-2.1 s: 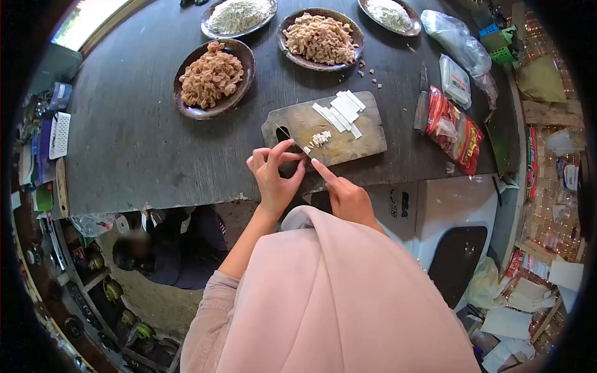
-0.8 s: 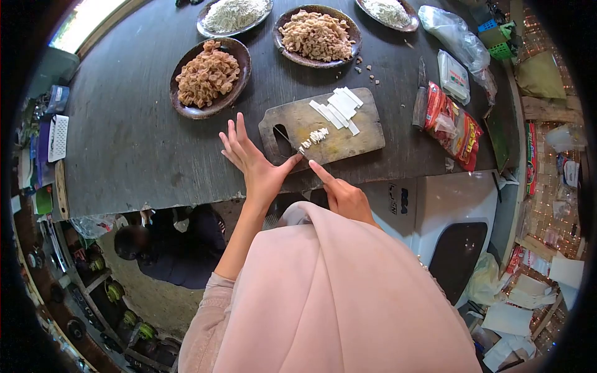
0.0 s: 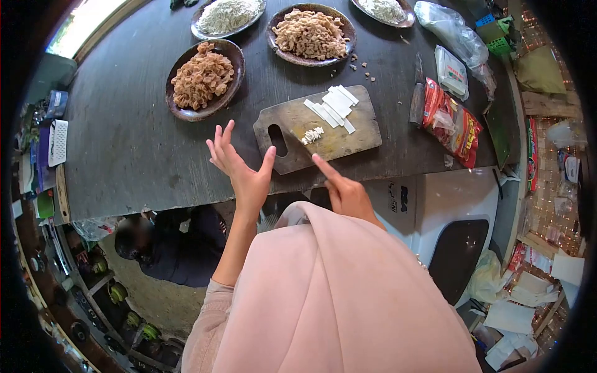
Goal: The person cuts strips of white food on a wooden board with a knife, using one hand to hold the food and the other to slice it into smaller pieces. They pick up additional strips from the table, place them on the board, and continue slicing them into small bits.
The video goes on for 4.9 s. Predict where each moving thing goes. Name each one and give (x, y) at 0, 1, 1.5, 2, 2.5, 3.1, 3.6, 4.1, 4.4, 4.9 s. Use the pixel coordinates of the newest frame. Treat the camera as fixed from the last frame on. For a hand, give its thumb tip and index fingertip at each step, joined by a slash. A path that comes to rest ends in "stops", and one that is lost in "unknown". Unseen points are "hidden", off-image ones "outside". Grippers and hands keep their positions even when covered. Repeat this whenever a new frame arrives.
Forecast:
green-handled kitchen knife: (308, 150) (378, 118) (380, 118) (334, 149) (342, 133) (322, 137) (319, 137) (312, 134) (312, 137) (306, 134)
white food strip: (313, 108) (316, 110) (321, 112) (274, 124) (298, 137) stops
left hand: (273, 150)/(231, 122) (308, 108)/(303, 98) (310, 103)/(303, 96) (256, 125)/(249, 129) (292, 145)/(283, 146) (300, 134)/(297, 128) (298, 154)/(302, 134) (299, 154)/(301, 135) (299, 155)/(300, 139) (299, 155)/(295, 143)
right hand: (325, 187)/(315, 155) (390, 158)/(390, 125) (395, 153)/(393, 121) (362, 174)/(346, 149) (365, 165)/(351, 135) (342, 171)/(331, 140) (338, 173)/(328, 141) (332, 167)/(318, 137) (333, 170)/(318, 142) (330, 164)/(314, 137)

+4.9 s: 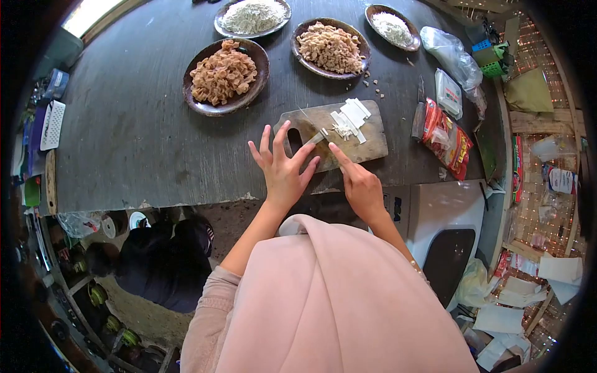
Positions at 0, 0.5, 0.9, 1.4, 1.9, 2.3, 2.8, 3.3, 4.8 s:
green-handled kitchen knife: (325, 140) (327, 138) (323, 137) (321, 142) (319, 139) (318, 140) (317, 143) (314, 142) (310, 143)
right hand: (343, 170)/(333, 143) (341, 170)/(333, 142) (340, 167)/(331, 140) (339, 172)/(329, 146) (338, 169)/(326, 144) (338, 170)/(326, 145) (338, 176)/(325, 150) (336, 173)/(322, 148) (335, 175)/(319, 149)

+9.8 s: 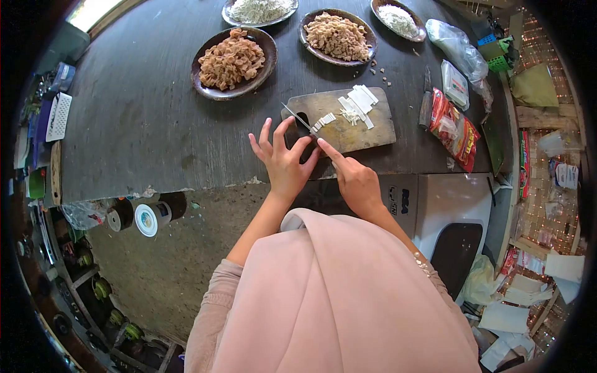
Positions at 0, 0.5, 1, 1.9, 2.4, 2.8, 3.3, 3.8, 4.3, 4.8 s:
green-handled kitchen knife: (312, 133) (312, 133) (311, 134) (335, 139) (382, 134) (394, 139) (347, 142) (365, 128) (341, 148) (371, 130)
white food strip: hidden hidden hidden hidden hidden (350, 96) (325, 90) (338, 112) (301, 93) (330, 120)
white food strip: hidden hidden hidden hidden hidden hidden (328, 93) (344, 118) (338, 124) hidden
left hand: (316, 150)/(310, 142) (315, 149)/(304, 140) (316, 146)/(293, 134) (312, 144)/(306, 128) (354, 104)/(347, 87) (355, 99)/(350, 92) (319, 94)/(311, 91) (332, 121)/(325, 120) (293, 97)/(288, 100) (323, 126)/(316, 124)
right hand: (337, 165)/(321, 140) (335, 163)/(320, 139) (334, 164)/(321, 139) (350, 172)/(343, 143) (382, 169)/(389, 140) (389, 172)/(400, 145) (356, 176)/(356, 146) (372, 161)/(372, 132) (357, 184)/(350, 155) (377, 166)/(378, 136)

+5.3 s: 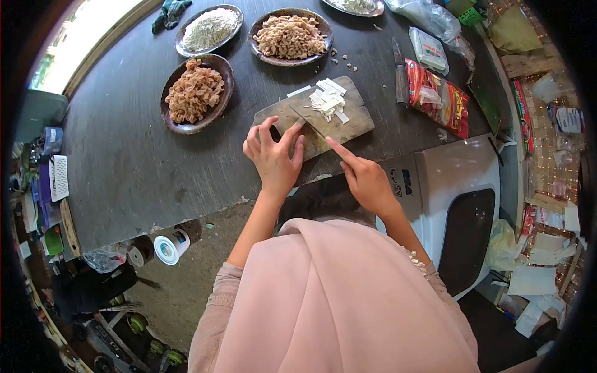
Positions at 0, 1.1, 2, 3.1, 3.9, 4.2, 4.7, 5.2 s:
green-handled kitchen knife: (321, 134) (315, 130) (314, 125) (306, 126) (299, 124) stops
left hand: (299, 140)/(298, 129) (286, 156)/(286, 144) (300, 144)/(298, 126) (290, 155)/(285, 140) stops
right hand: (343, 166)/(330, 137) (339, 161)/(323, 135) (337, 154)/(322, 127) (332, 153)/(313, 129) (328, 153)/(307, 128) stops

